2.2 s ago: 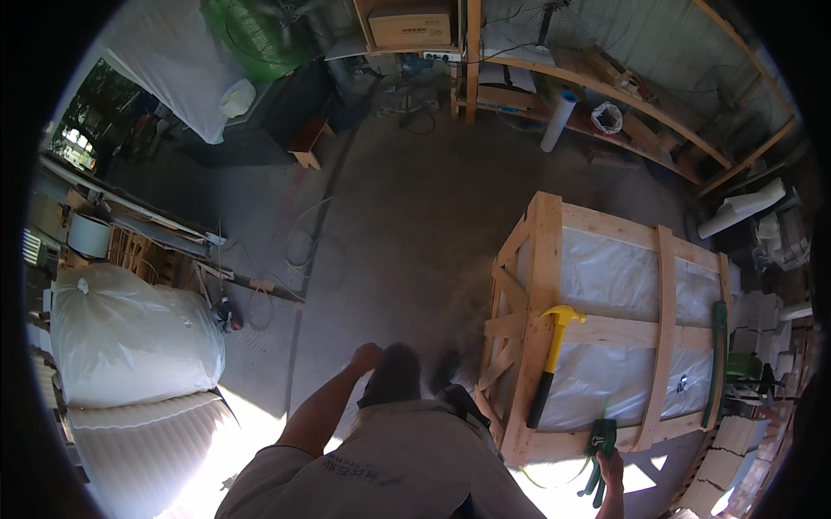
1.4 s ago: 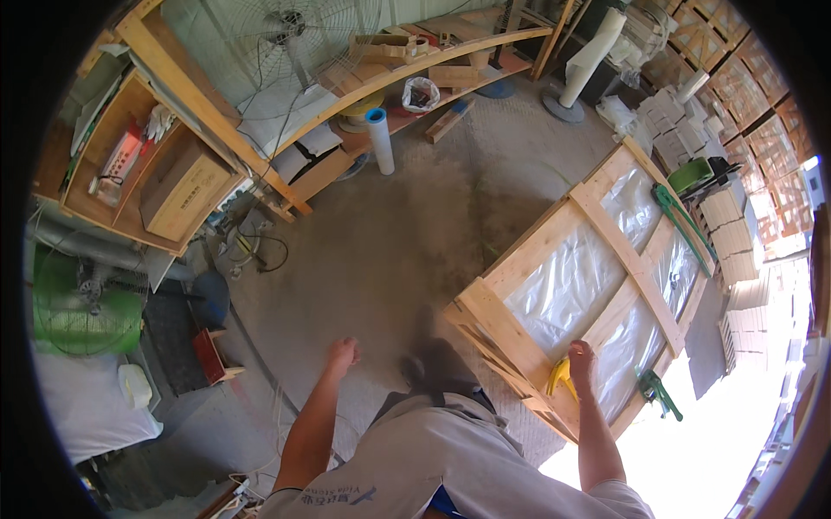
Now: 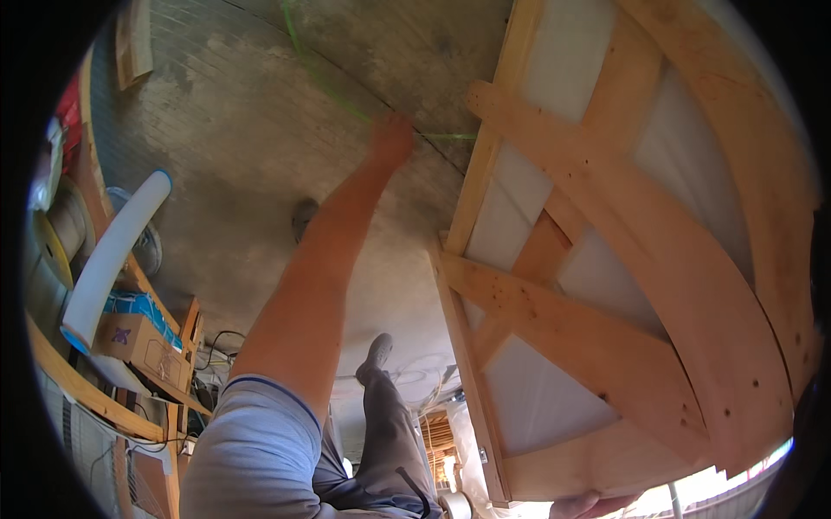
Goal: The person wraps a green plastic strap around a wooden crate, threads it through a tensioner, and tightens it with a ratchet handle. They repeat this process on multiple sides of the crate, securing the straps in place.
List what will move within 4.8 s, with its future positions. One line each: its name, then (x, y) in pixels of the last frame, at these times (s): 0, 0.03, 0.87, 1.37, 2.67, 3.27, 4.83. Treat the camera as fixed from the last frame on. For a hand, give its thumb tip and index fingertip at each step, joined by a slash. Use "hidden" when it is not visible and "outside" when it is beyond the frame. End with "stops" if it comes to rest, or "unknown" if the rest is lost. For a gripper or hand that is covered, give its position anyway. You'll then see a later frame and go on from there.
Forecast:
green plastic strap: (361, 114) (365, 117) (213, 90) (118, 340) (722, 499) hidden outside
left hand: (406, 137)/(405, 127) (403, 143)/(402, 134) (276, 312)/(271, 313) (288, 440)/(278, 431) (445, 488)/(435, 474) unknown
right hand: (598, 490)/(648, 463) (597, 492)/(647, 465) (593, 471)/(646, 461) (591, 455)/(645, 451) outside outside unknown

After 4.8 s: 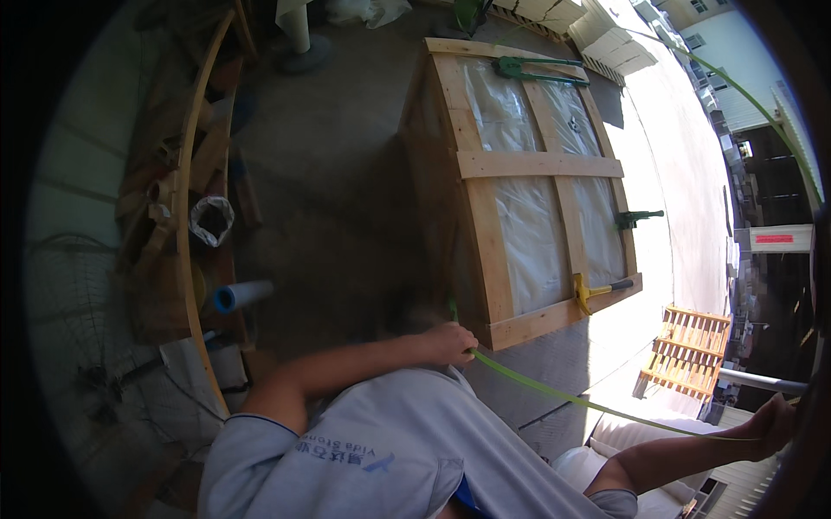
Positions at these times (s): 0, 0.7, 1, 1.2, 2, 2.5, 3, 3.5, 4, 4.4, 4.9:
green plastic strap: (591, 405) (465, 178) (443, 177) (469, 180) (421, 221) (396, 166) (373, 237) (368, 280) (354, 266) (332, 257) (415, 46)
left hand: (471, 358)/(467, 352) (462, 249)/(453, 248) (468, 260)/(458, 258) (481, 264)/(474, 261) (456, 220)/(443, 219) (417, 260)/(413, 223) (316, 174)/(325, 195) (331, 137)/(347, 152) (317, 194)/(302, 204) (290, 161)/(304, 161) (400, 103)/(438, 111)

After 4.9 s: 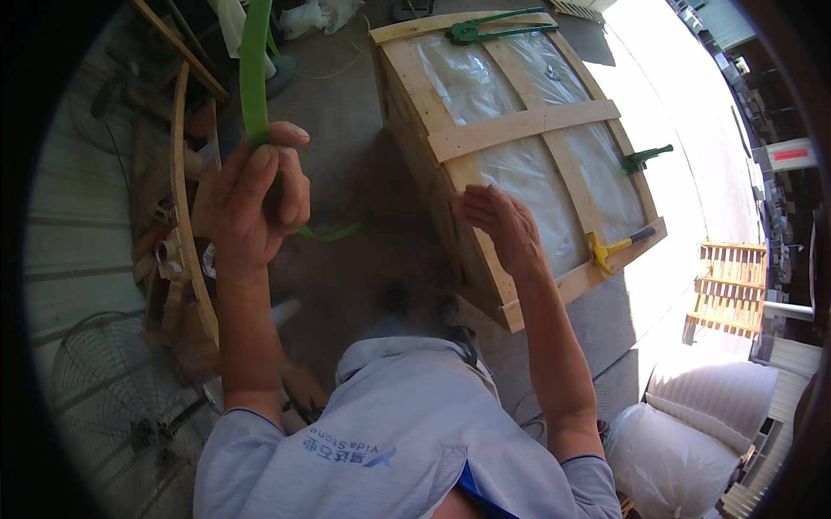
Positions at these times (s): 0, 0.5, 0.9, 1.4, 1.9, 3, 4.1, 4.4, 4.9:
green plastic strap: (255, 91) (498, 124) (432, 104) (634, 234) (618, 292) (524, 239) (501, 196) (561, 209) (585, 207)
left hand: (263, 151)/(307, 138) (421, 280)/(434, 277) (429, 288)/(434, 287) (453, 297)/(448, 292) (474, 312)/(470, 305) (472, 251)/(466, 250) (433, 219)/(428, 217) (498, 233)/(493, 229) (535, 224)/(530, 221)
right hand: (493, 187)/(464, 192) (465, 0)/(437, 11) outside (800, 178)/(796, 176) (754, 211)/(752, 211) (590, 209)/(576, 209) (581, 164)/(566, 164) (628, 176)/(627, 162) (667, 181)/(652, 175)

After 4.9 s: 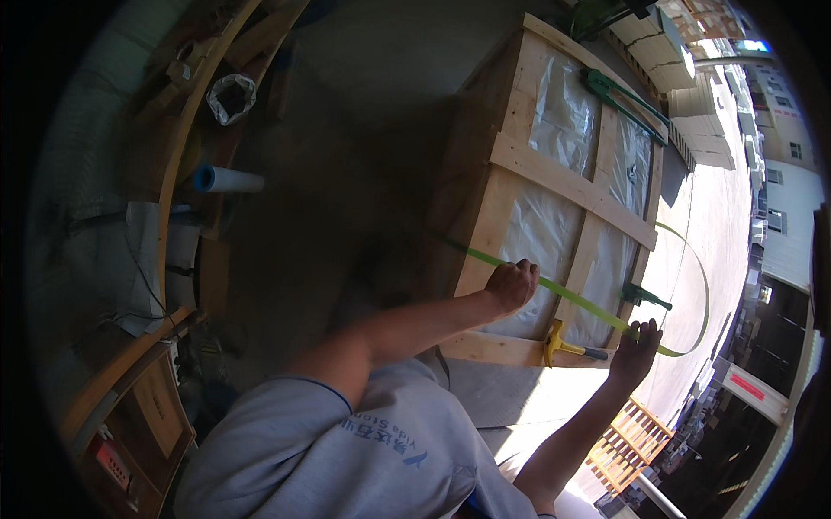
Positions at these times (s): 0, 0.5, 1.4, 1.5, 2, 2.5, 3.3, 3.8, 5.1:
green plastic strap: (580, 301) (584, 290) (638, 279) (646, 275) (673, 292) (671, 315) (626, 304) (633, 308) (595, 299)
left hand: (528, 280)/(526, 275) (547, 277)/(546, 275) (633, 279)/(629, 274) (641, 277)/(637, 272) (676, 293)/(667, 289) (677, 312)/(667, 315) (647, 317)/(642, 316) (614, 301)/(620, 298) (608, 301)/(609, 300)
right hand: (660, 336)/(650, 321) (604, 370)/(598, 359) (566, 421)/(562, 416) (574, 417)/(570, 412) (611, 398)/(606, 395) (670, 353)/(672, 347) (666, 320)/(665, 320) (671, 303)/(666, 301) (630, 293)/(625, 280)

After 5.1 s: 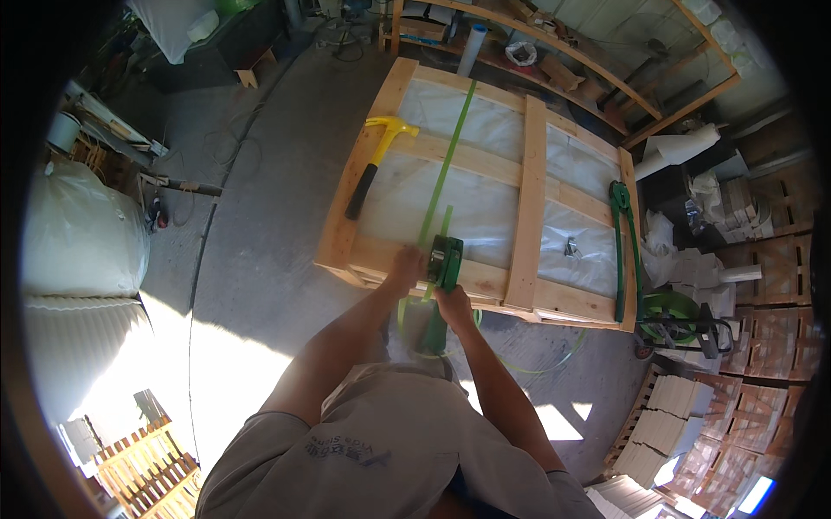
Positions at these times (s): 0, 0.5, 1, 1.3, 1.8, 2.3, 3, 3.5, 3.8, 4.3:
green plastic strap: (434, 201) (429, 206) (443, 189) (443, 186) (438, 186) (438, 191) (441, 191) stops
left hand: (422, 250)/(420, 260) (418, 262)/(416, 260) (424, 266)/(423, 266) (427, 271)/(426, 268) (425, 267)/(422, 250) (424, 266)/(421, 245) (426, 272)/(425, 255) (426, 268)/(427, 254) (425, 270)/(426, 256) (430, 275)/(427, 267)
right hand: (436, 289)/(448, 295) (437, 288)/(447, 291) (441, 284)/(458, 290) (446, 286)/(459, 291) (451, 277)/(460, 280) (451, 276)/(459, 278) (456, 281)/(454, 278) (453, 270)/(459, 277) (454, 267)/(466, 275) (452, 268)/(467, 274)

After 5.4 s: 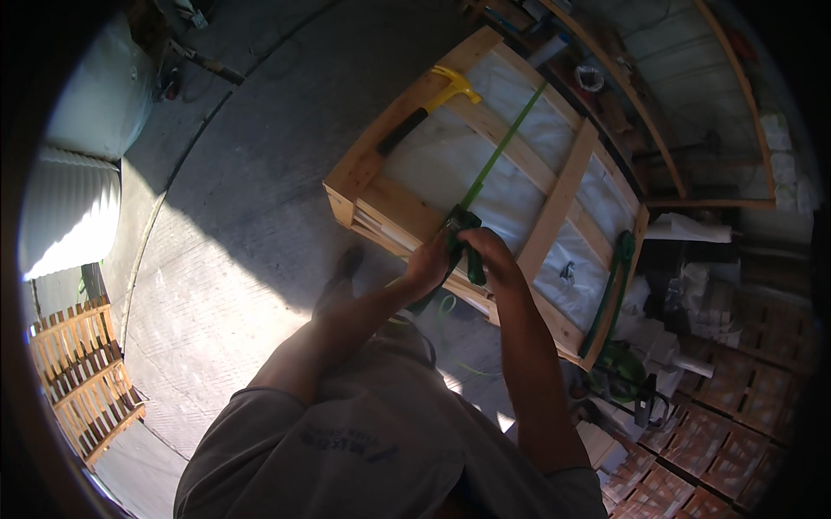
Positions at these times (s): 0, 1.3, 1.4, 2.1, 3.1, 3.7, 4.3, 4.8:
green plastic strap: (488, 166) (501, 155) (505, 151) (519, 145) (526, 138) (512, 139) stops
left hand: (456, 250)/(448, 233) (439, 271)/(436, 238) (439, 270)/(434, 239) (442, 271)/(433, 262) (432, 267)/(422, 278) (434, 290)/(432, 289) (439, 273)/(431, 292) (441, 275)/(435, 288)
right hand: (467, 235)/(461, 243) (515, 186)/(513, 180) (513, 190)/(510, 185) (475, 245)/(477, 234) (520, 163)/(514, 163) (486, 230)/(485, 226) (533, 170)/(529, 170) (530, 173)/(528, 174)

